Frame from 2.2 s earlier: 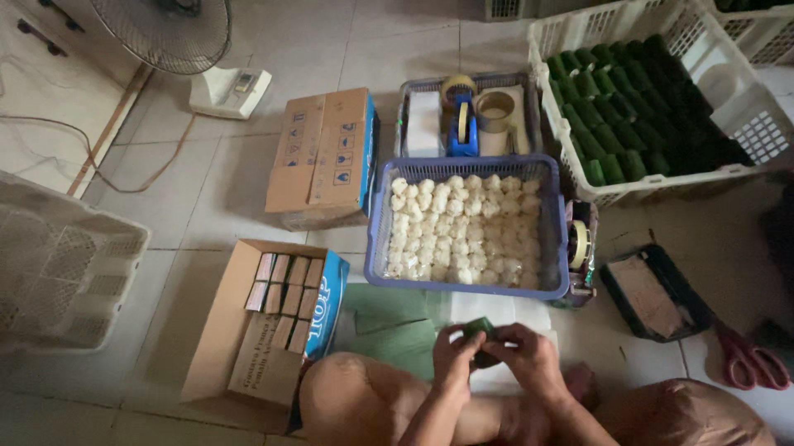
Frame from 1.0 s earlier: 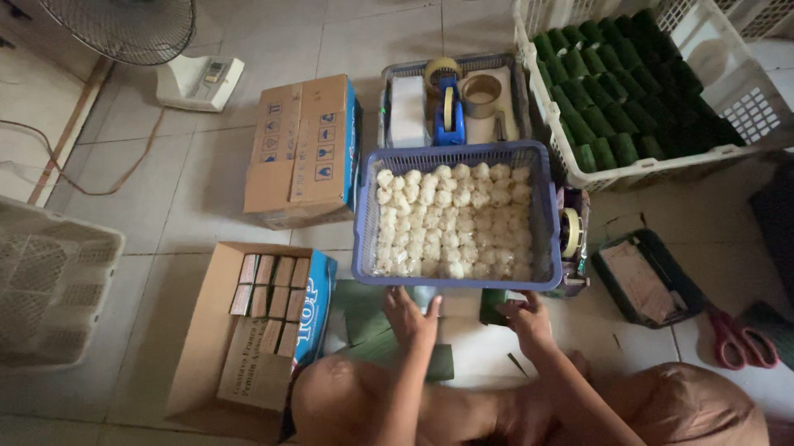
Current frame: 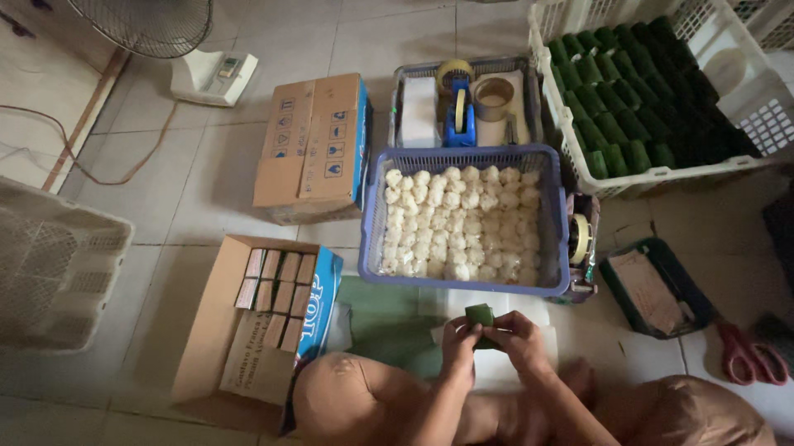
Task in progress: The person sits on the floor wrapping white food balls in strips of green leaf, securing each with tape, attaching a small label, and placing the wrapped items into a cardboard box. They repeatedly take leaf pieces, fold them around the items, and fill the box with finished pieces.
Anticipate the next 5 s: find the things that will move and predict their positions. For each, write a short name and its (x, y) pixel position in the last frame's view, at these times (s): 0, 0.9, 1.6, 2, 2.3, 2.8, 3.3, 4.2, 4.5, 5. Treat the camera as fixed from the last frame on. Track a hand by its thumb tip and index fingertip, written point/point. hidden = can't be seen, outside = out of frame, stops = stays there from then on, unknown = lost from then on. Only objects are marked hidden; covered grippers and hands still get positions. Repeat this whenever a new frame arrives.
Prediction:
green leaf-wrapped packet: (480, 325) (493, 308) (489, 320) (491, 315) (488, 313) (466, 330) (461, 310) (445, 325) (457, 325) (443, 316)
small printed paper label: hidden hidden hidden hidden hidden hidden hidden hidden (508, 300) (452, 313)
clear plastic film: hidden (436, 304) (486, 302) (490, 302) (496, 303) (493, 305) (489, 307) (454, 318) hidden hidden
left hand: (482, 318)/(473, 308) (417, 299)/(419, 286) (461, 320)/(465, 318) (502, 323)/(493, 299) (501, 320)/(484, 290) (471, 324)/(466, 310) (473, 312)/(453, 278) (459, 325)/(439, 293) (468, 328)/(448, 292) (461, 320)/(438, 287)
right hand: (487, 325)/(492, 322) (491, 302)/(499, 286) (504, 323)/(505, 313) (518, 319)/(510, 318) (511, 323)/(508, 316) (651, 289)/(652, 289) (641, 292)/(643, 298) (663, 283)/(657, 272) (547, 307)/(542, 300) (475, 321)/(475, 313)

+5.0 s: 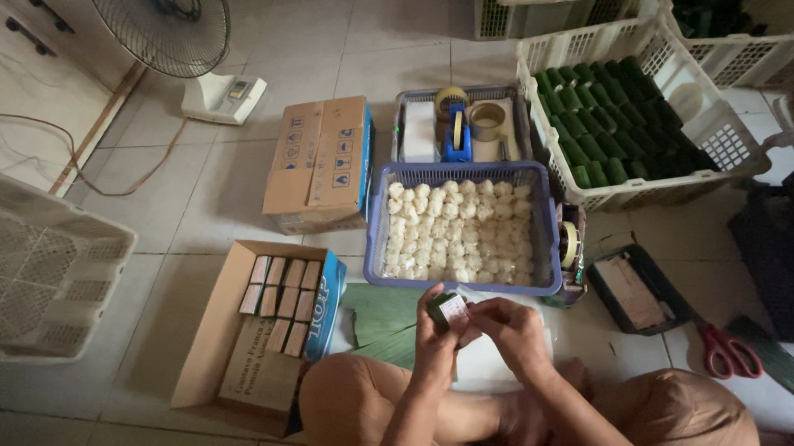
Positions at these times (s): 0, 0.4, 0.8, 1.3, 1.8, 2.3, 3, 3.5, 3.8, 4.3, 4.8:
green leaf-wrapped packet: (447, 313) (447, 316) (460, 315) (491, 350) (504, 318) (509, 306) (515, 311) (510, 323) (495, 315) (503, 314) (524, 327)
small printed paper label: (455, 311) (454, 310) (463, 304) hidden hidden hidden (514, 307) (510, 319) (488, 313) (500, 317) (521, 335)
red-handled scissors: (720, 339) (720, 339) (720, 339) (720, 339) (720, 339) (720, 339) (720, 339) (720, 339) (715, 341) (708, 343) (605, 411)
left hand: (464, 316)/(441, 288) (466, 312)/(447, 298) (464, 319)/(454, 295) (477, 333)/(477, 332) (485, 304)/(485, 305) (505, 313)/(499, 305) (507, 326)/(503, 317) (516, 337)/(503, 309) (494, 333)/(478, 304) (506, 337)/(489, 301) (523, 348)/(511, 325)
right hand: (476, 318)/(476, 311) (474, 330)/(476, 302) (478, 334)/(473, 306) (501, 329)/(509, 309) (565, 279)/(560, 280) (572, 295)/(574, 293) (513, 320)/(524, 300) (520, 336)/(514, 301) (691, 299)/(691, 298) (709, 342)/(726, 352) (613, 410)/(614, 370)

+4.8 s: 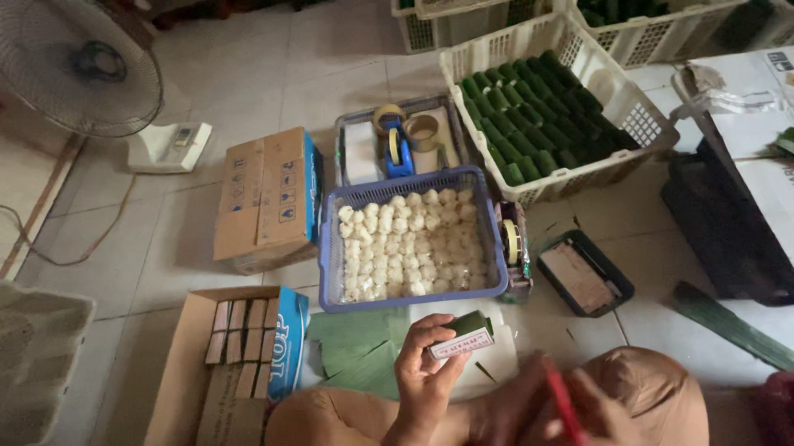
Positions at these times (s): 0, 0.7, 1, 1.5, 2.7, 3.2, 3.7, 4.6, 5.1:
green leaf-wrapped packet: (463, 336) (439, 353) (438, 353) (442, 352) (450, 371) (461, 386) (468, 396) (477, 398) (419, 365)
small printed paper label: (462, 344) (438, 363) (437, 361) (442, 356) (452, 383) (463, 395) (468, 403) (477, 406) (421, 368)
red-handled scissors: (562, 403) (507, 387) (512, 397) (526, 390) (543, 390) (543, 401) (543, 406) (559, 402) (654, 318)
left hand: (466, 357)/(449, 336) (447, 373)/(426, 355) (447, 373)/(425, 354) (440, 378)/(417, 329) (458, 391)/(459, 364) (467, 412)/(471, 386) (469, 417)/(479, 379) (477, 419)/(489, 380) (422, 372)/(427, 346)
right hand: (567, 401)/(566, 360) (514, 436)/(520, 388) (510, 438)/(510, 387) (522, 427)/(519, 379) (572, 425)/(561, 396) (582, 419)/(568, 397) (582, 421)/(580, 411) (594, 432)/(580, 388) (579, 368)/(565, 350)

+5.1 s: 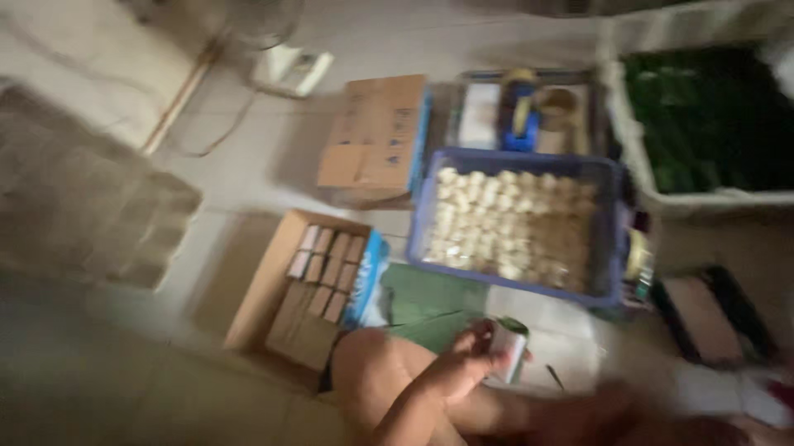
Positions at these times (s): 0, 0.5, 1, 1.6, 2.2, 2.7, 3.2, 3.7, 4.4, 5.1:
green leaf-wrapped packet: (506, 348) (297, 298) (305, 293) (303, 299) stops
small printed paper label: (506, 352) (298, 297) stops
translucent white wrapping sheet: hidden hidden hidden hidden hidden (510, 341) (517, 347) (498, 342) (418, 211) (517, 268)
left hand: (508, 356)/(516, 332) (307, 288)/(283, 286) (310, 281)/(296, 276) (477, 316)/(464, 309) (490, 326)/(501, 320) (512, 374)/(514, 367) (511, 355)/(486, 322) (485, 334)/(478, 332) (455, 220)/(458, 214) (519, 275)/(514, 280)
right hand: (689, 413)/(675, 389) (599, 307)/(594, 293) (641, 347)/(638, 332) (552, 364)/(550, 357) (539, 347)/(558, 316) (549, 295)/(558, 300) (558, 289)/(569, 289) (514, 348)/(517, 332) (514, 363)/(514, 349) (530, 290)/(544, 264)

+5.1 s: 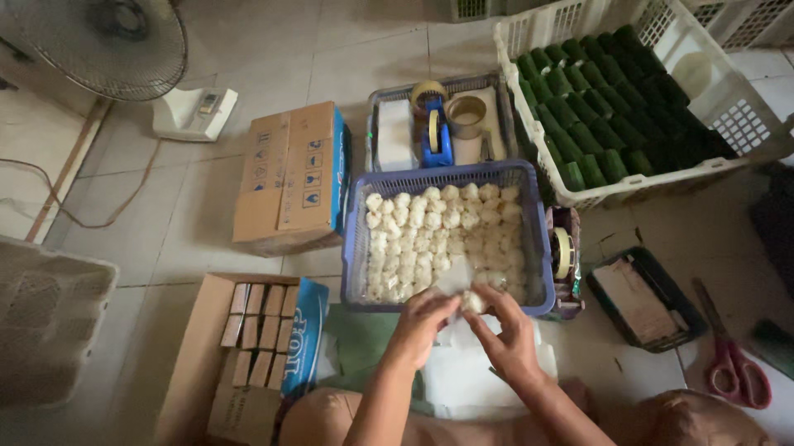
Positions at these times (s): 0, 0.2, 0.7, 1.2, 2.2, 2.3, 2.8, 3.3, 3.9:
translucent white wrapping sheet: (453, 292) (454, 296) (423, 341) (433, 369) (439, 331) (449, 334) (473, 354) (491, 338) (521, 346)
white food ball: (471, 301) (461, 319) (437, 350) (442, 363) (446, 343) (452, 345) (479, 343) (500, 342) (525, 346)
green leaf strip: hidden hidden hidden hidden (373, 386) (373, 386) (373, 386) (383, 377) (370, 367)
left hand: (457, 299)/(454, 304) (419, 322)/(429, 311) (353, 357)/(428, 314) (382, 347)/(440, 309) (450, 349)/(438, 324) (466, 357)/(465, 331) (475, 345)/(474, 337) (362, 358)/(339, 336) (347, 358)/(342, 343)
right hand: (469, 315)/(477, 284) (457, 335)/(467, 301) (447, 362)/(445, 338) (454, 378)/(462, 353) (461, 367)/(470, 328) (461, 376)/(471, 335) (477, 380)/(484, 341) (501, 350)/(496, 333) (524, 354)/(521, 338)

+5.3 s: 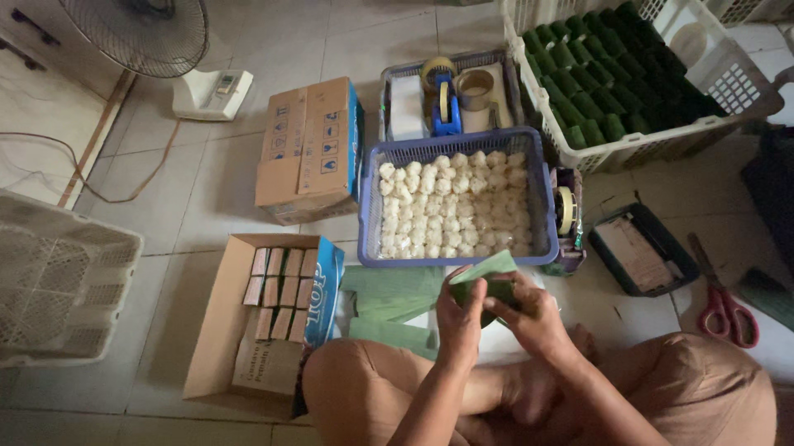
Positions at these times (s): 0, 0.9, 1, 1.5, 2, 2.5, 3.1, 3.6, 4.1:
green leaf strip: (485, 282) (481, 325) (489, 322) (514, 286) (498, 283) (497, 286) (494, 288) (477, 293) (484, 290)
clear plastic film: hidden hidden hidden (452, 282) (459, 284) (400, 286) (487, 269) (469, 290) (474, 292)
left hand: (482, 286)/(472, 271) (476, 324)/(464, 314) (468, 313)/(467, 311) (463, 282)/(444, 279) (458, 273)/(455, 275) (377, 291)/(378, 285) (489, 294)/(478, 269) (478, 294)/(468, 279) (480, 295)/(473, 277)
right hand: (489, 305)/(491, 286) (486, 335)/(493, 327) (492, 326)/(499, 315) (516, 290)/(523, 280) (497, 287)/(506, 276) (491, 284)/(502, 275) (508, 288)/(508, 282) (536, 275)/(532, 268) (609, 246)/(614, 239)

